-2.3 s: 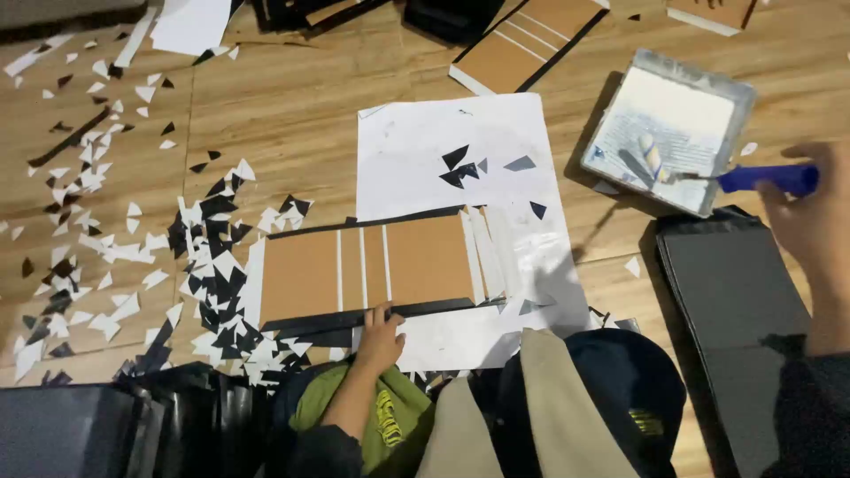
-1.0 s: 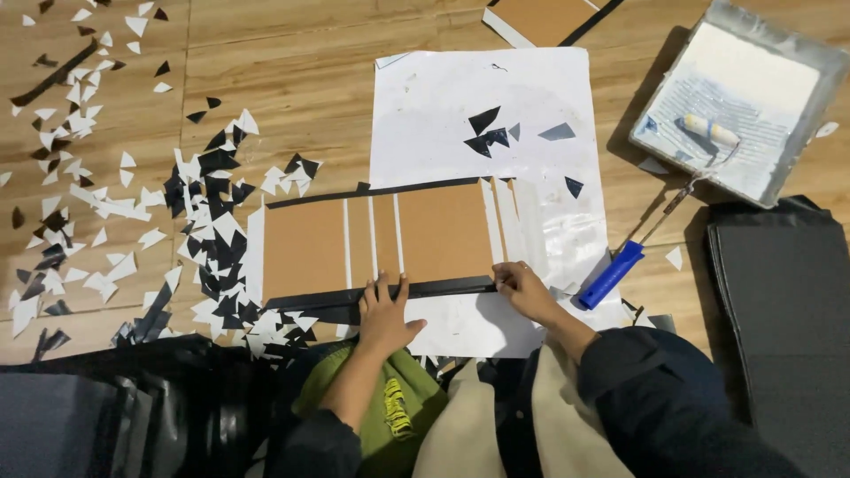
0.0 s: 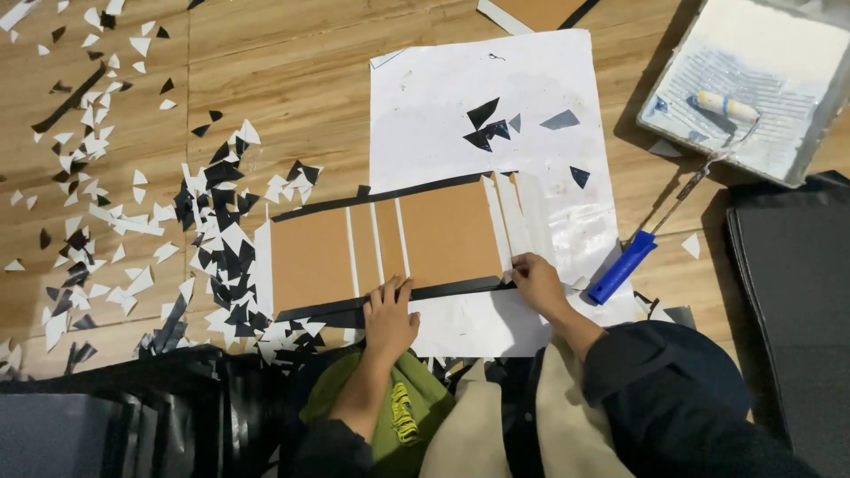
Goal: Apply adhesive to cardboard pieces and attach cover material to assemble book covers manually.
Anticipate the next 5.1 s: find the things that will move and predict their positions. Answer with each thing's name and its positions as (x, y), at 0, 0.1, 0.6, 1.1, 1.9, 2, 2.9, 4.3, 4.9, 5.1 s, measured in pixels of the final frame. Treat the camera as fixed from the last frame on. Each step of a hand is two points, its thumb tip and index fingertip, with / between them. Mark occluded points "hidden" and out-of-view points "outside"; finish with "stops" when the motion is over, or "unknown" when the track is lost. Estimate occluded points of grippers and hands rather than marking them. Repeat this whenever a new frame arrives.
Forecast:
stack of cardboard book covers: (394, 244) (394, 244) (396, 245) (396, 245) (390, 236) (388, 239) (387, 242) (384, 239) (379, 237) (375, 235)
left hand: (417, 314)/(411, 282) (416, 315)/(410, 281) (423, 316)/(413, 282) (421, 315)/(414, 282) (378, 291)/(385, 302) (381, 293)/(383, 303) (401, 300)/(402, 298) (396, 283)/(411, 304) (372, 291)/(366, 301) (366, 289)/(362, 286)
right hand: (511, 271)/(515, 262) (510, 270)/(516, 263) (515, 271)/(519, 269) (525, 262)/(532, 255) (500, 266)/(501, 245) (493, 265)/(495, 244) (510, 262)/(515, 257) (490, 262)/(498, 240) (519, 249)/(529, 242) (526, 257)/(541, 247)

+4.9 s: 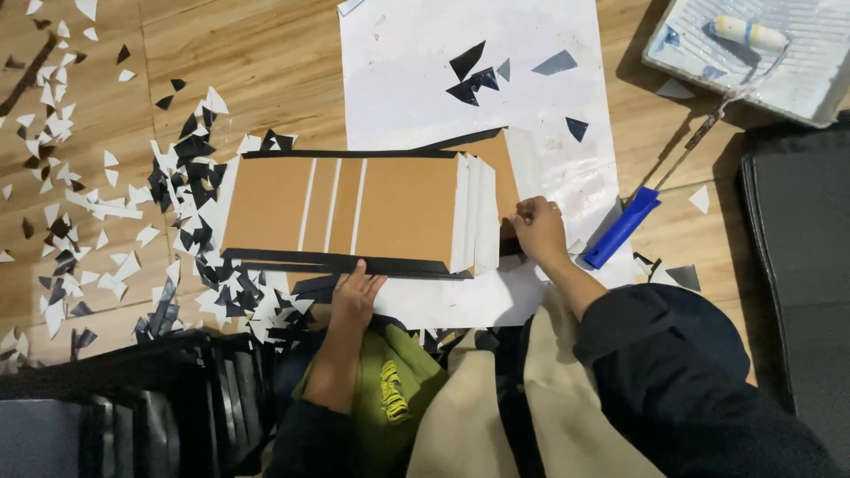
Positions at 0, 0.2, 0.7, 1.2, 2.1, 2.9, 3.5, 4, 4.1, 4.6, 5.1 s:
left hand: (362, 266)/(357, 276) (355, 264)/(352, 260) (397, 256)/(397, 266) (374, 256)/(372, 262) (396, 267)/(398, 280) (393, 265)/(397, 276) (397, 267)/(395, 270) stops
right hand: (513, 215)/(523, 206) (520, 223)/(536, 210) (536, 210)/(548, 208) (538, 204)/(541, 208) (509, 214)/(529, 201) (487, 220)/(493, 204) (532, 212)/(543, 195) (540, 216)/(542, 212) (538, 216)/(540, 215) stops

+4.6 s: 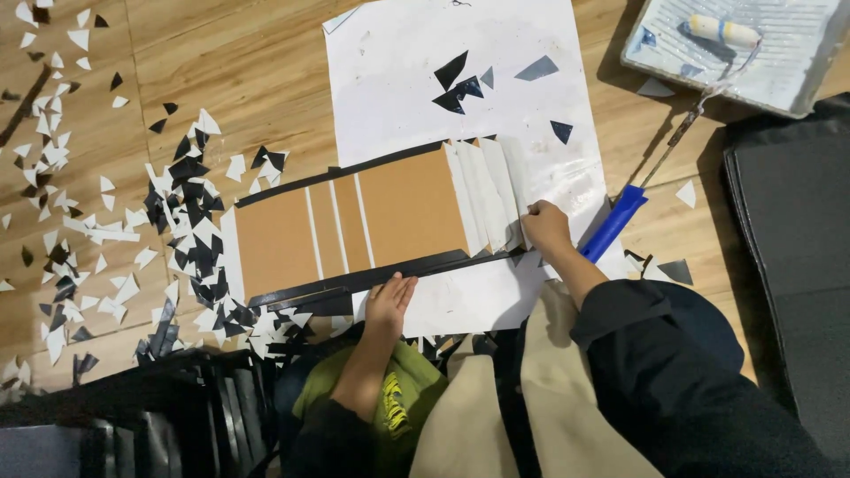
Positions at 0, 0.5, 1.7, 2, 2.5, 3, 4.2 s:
left hand: (400, 277)/(395, 276) (396, 273)/(394, 278) (390, 269)/(386, 278) (393, 268)/(393, 271) (390, 273)/(390, 271) (385, 268)/(393, 275) (350, 277)/(336, 294)
right hand: (525, 216)/(528, 215) (523, 211)/(526, 212) (524, 209)/(536, 200) (521, 214)/(532, 209) (520, 223)/(528, 214) (482, 217)/(494, 210) (489, 217)/(515, 205)

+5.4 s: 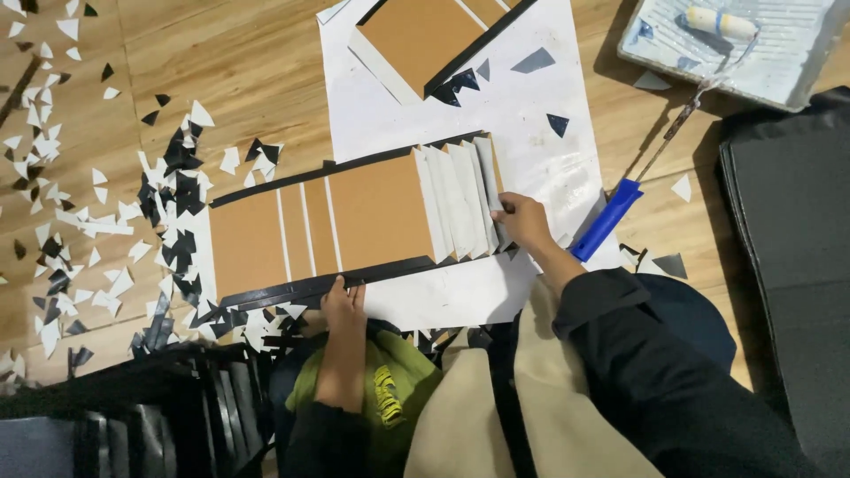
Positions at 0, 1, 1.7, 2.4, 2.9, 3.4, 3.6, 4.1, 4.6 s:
stack of cardboard book covers: (351, 223) (347, 218) (458, 204) stops
black-edged cardboard book cover: (452, 24) (452, 24) (452, 24) outside (428, 328) (397, 315) (406, 227) (390, 216) (303, 235)
left hand: (339, 277)/(332, 291) (348, 266)/(312, 295) (405, 98)/(396, 109) (440, 46)/(452, 61) (465, 372)/(470, 371) (394, 357)/(405, 355) (281, 325)/(296, 307) (302, 266)/(299, 271) (249, 294)/(232, 300)
right hand: (495, 213)/(498, 203) (496, 218)/(487, 192) (477, 216)/(480, 199) (504, 193)/(484, 202) unknown

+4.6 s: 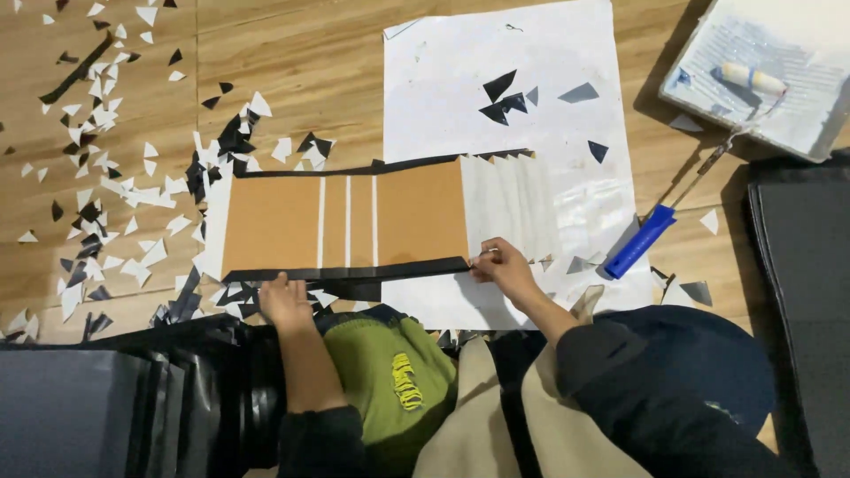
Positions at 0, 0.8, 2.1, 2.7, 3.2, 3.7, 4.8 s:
blue-handled glue roller: (691, 183) (691, 183) (661, 169) (678, 197) (689, 223) (683, 218) (673, 115)
left hand: (283, 274)/(263, 280) (304, 260)/(277, 250) (351, 257)/(342, 231) stops
right hand: (476, 261)/(480, 252) (661, 220)/(635, 193) (761, 124)/(721, 151) (730, 128)/(746, 153) (748, 168)/(769, 186) (734, 149)/(750, 167) (728, 19)/(729, 57)

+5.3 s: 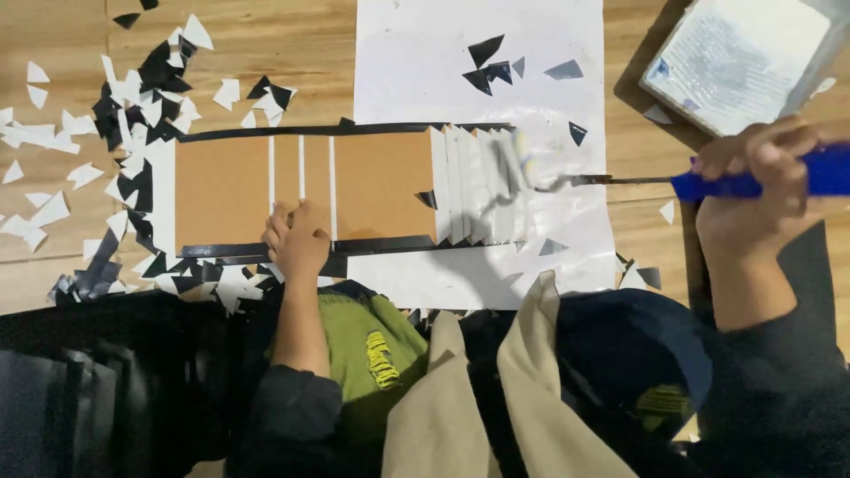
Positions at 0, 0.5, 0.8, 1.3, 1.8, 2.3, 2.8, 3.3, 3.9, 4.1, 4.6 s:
blue-handled glue roller: (657, 181) (597, 220) (610, 261) (606, 255) (607, 209) (636, 285) (551, 260) (526, 245) (518, 194) (529, 218) (753, 103)
right hand: (753, 134)/(770, 153) (663, 249)/(663, 254) (676, 275)/(681, 285) (667, 265)/(670, 275) (647, 222)/(651, 228) (714, 311)/(713, 319) (605, 305)/(613, 312) (549, 285)/(557, 293) (539, 227)/(543, 239) (558, 241)/(564, 255) (724, 132)/(739, 134)

